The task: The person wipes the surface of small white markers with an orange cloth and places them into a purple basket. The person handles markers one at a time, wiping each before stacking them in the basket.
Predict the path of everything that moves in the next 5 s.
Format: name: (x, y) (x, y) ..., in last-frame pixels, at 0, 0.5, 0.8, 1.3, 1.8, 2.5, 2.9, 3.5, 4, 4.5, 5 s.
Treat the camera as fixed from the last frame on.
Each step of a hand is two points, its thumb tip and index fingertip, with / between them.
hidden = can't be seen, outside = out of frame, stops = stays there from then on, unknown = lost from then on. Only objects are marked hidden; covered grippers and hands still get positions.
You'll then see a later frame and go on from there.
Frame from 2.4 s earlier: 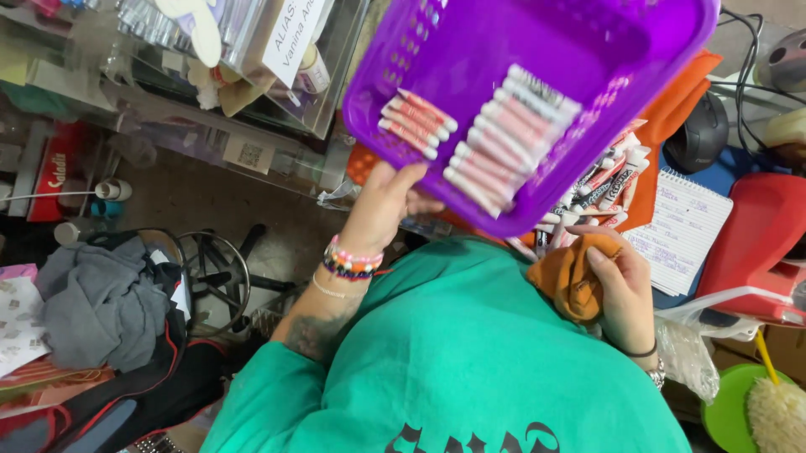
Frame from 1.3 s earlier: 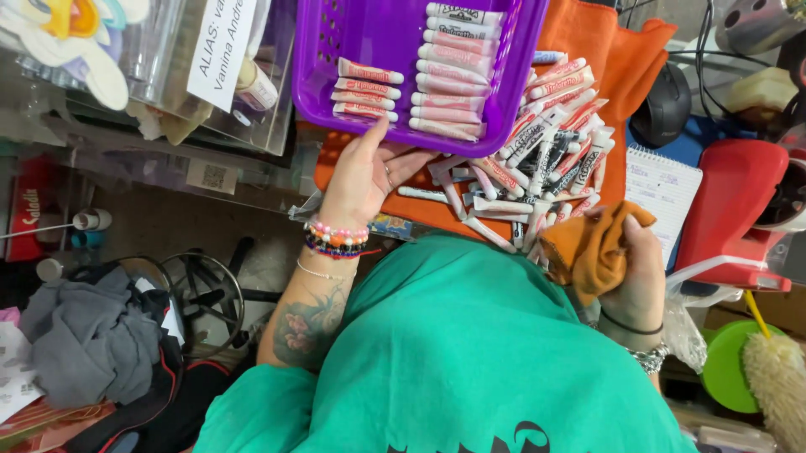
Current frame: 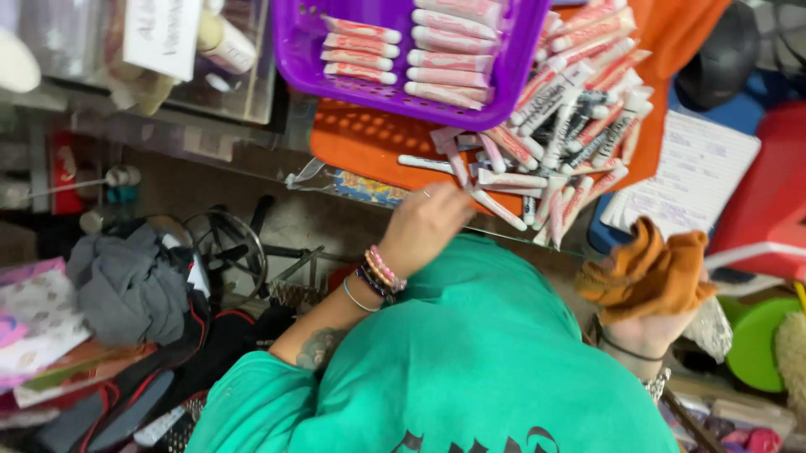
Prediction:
orange wiping cloth: (647, 277) (633, 252) (589, 161) (612, 136) outside (729, 194) (711, 211) (623, 161) (705, 160) (673, 163) (678, 162)
white marker with black lettering: (426, 164) (409, 169) (421, 187) (532, 220) outside outside stops
white marker with black lettering: hidden hidden hidden hidden hidden (587, 109) (574, 126) (578, 196) (548, 129) outside outside
left hand: (468, 211)/(466, 201) (393, 170)/(384, 163) (413, 204)/(401, 195) (529, 230)/(518, 227) outside (545, 87)/(529, 86) (559, 167)/(543, 175) (579, 222)/(566, 204) (507, 158)/(491, 154) outside outside
right hand: (638, 239)/(654, 239) (673, 222)/(674, 224) (630, 179)/(643, 174) (559, 158)/(658, 121) (798, 210)/outside (755, 213)/(782, 173) (721, 227)/(752, 193) (575, 179)/(625, 147) (676, 153)/(730, 129) (656, 167)/(689, 139) (659, 167)/(697, 143)

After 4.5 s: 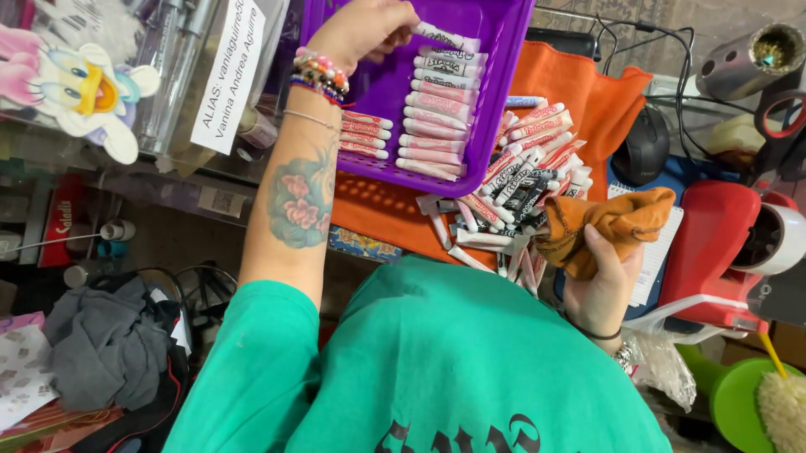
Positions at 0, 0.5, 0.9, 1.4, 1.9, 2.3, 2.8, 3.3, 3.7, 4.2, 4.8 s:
orange wiping cloth: (604, 226) (609, 227) (603, 233) (582, 237) (586, 228) (630, 243) (663, 218) (635, 215) stops
white marker with black lettering: hidden hidden hidden (518, 178) (546, 237) (569, 255) (546, 246) (533, 257) (531, 260) (530, 274) (524, 269)
left hand: (418, 23)/(405, 38) (439, 52)/(431, 39) (507, 200)/(507, 194) (508, 192)/(506, 191) (543, 246)/(548, 238) (550, 268)/(550, 259) (510, 250)/(514, 232) (490, 248)/(494, 247) (495, 255)/(495, 250) (497, 273)/(493, 261) (498, 269)/(495, 251)
right hand: (593, 229)/(616, 208) (596, 230)/(624, 212) (597, 241)/(629, 218) (584, 244)/(611, 217) (554, 240)/(604, 221) (605, 238)/(670, 231) (626, 226)/(706, 219) (579, 280)/(564, 246) (563, 278)/(556, 268) (568, 289)/(555, 283) (579, 280)/(558, 312)

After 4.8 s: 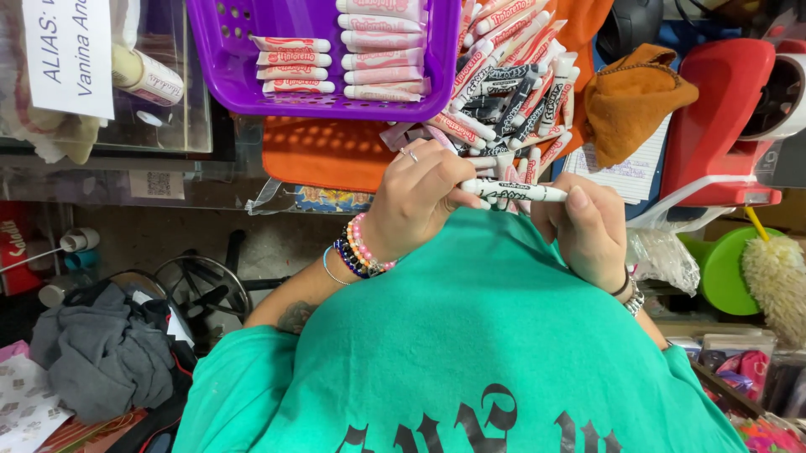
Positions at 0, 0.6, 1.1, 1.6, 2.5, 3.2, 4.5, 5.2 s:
white marker with black lettering: (514, 191) (517, 206) (514, 205) (515, 203) (501, 223) (488, 189) (514, 198) (482, 178)
left hand: (485, 198)/(478, 177) (483, 225)/(476, 190) (481, 221)/(464, 199) (482, 210)/(452, 205) (495, 220)/(494, 210) (481, 189)/(476, 202) (482, 188)/(488, 168) (481, 185)/(468, 185)
right hand: (578, 191)/(557, 230) (590, 193)/(561, 248) (572, 192)/(557, 253) (572, 183)/(548, 256) (500, 219)/(499, 245) (491, 198)/(497, 184) (499, 203)/(507, 183) (488, 193)/(487, 182)

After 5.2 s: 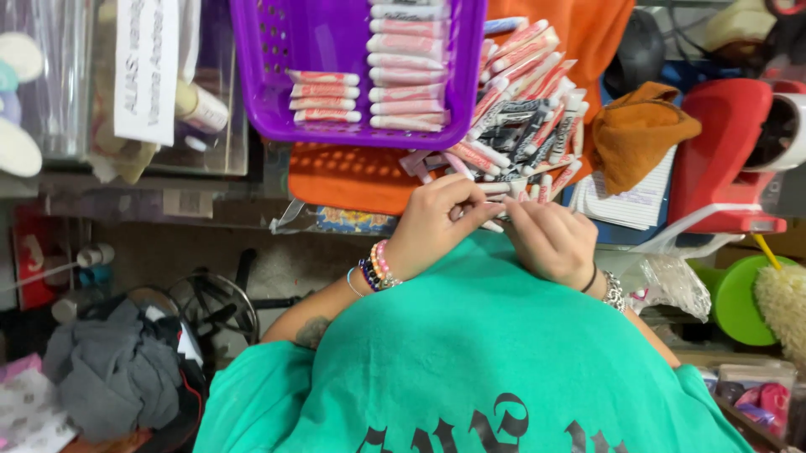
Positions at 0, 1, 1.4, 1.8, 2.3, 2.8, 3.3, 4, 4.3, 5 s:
white marker with black lettering: hidden outside outside outside outside outside outside outside (386, 44) (471, 249)
white marker with black lettering: hidden outside outside outside outside outside outside outside (404, 30) (484, 244)
white marker with black lettering: (500, 201) (510, 222) (501, 203) (494, 208) (496, 215) (494, 217) (500, 231) (508, 211) (523, 198) (490, 240)
bunch of white markers: (408, 8) (408, 8) (408, 8) (408, 8) (408, 8) (408, 8) (417, 4) outside (366, 63) (453, 250)
left hand: (499, 207)/(487, 207) (499, 217)/(506, 210) (490, 201)/(490, 191) (481, 204)/(477, 194) (475, 211)/(472, 200) (478, 217)/(476, 204) (397, 10)/outside outside (395, 12)/outside (438, 195)/(487, 198)
right hand: (504, 215)/(504, 204) (491, 235)/(495, 213) (509, 216)/(513, 199) (513, 224)/(503, 200) (532, 214)/(499, 207) (528, 216)/(501, 206) (509, 235)/(483, 242) (514, 217)/(500, 227) (521, 210)/(507, 204) (484, 305)/(480, 223)

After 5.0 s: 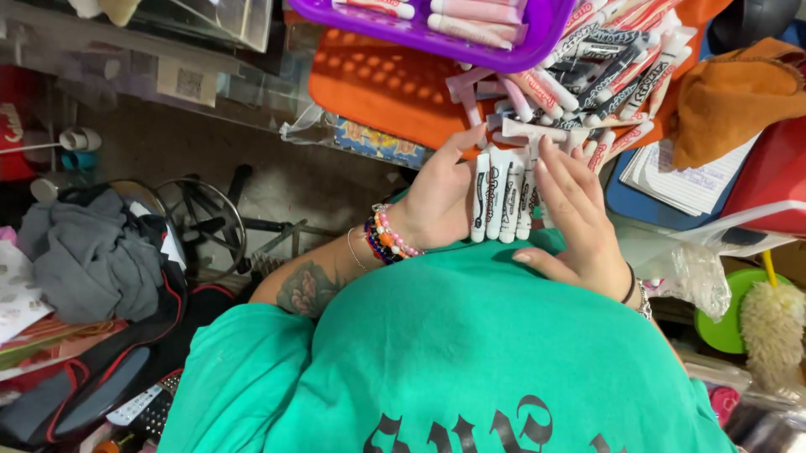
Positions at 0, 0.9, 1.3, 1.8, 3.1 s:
white marker with black lettering: (510, 198) (518, 203) (528, 193) (549, 175) (567, 170)
white marker with black lettering: (525, 195) (533, 198) (542, 187) (561, 169) (580, 159)
white marker with black lettering: (543, 189) (546, 190) (558, 184) (576, 164) (594, 152)
bunch of white markers: (489, 195) (495, 203) (503, 196) (513, 186) (487, 150)
left hand: (488, 127)/(545, 141) (481, 127)/(555, 140) (483, 126)/(542, 128) (536, 208)/(558, 113) (499, 130)/(528, 99)
right hand: (515, 260)/(536, 167) (538, 217)/(579, 148) (525, 207)/(556, 139) (557, 191)/(578, 137) (575, 180)/(571, 141)

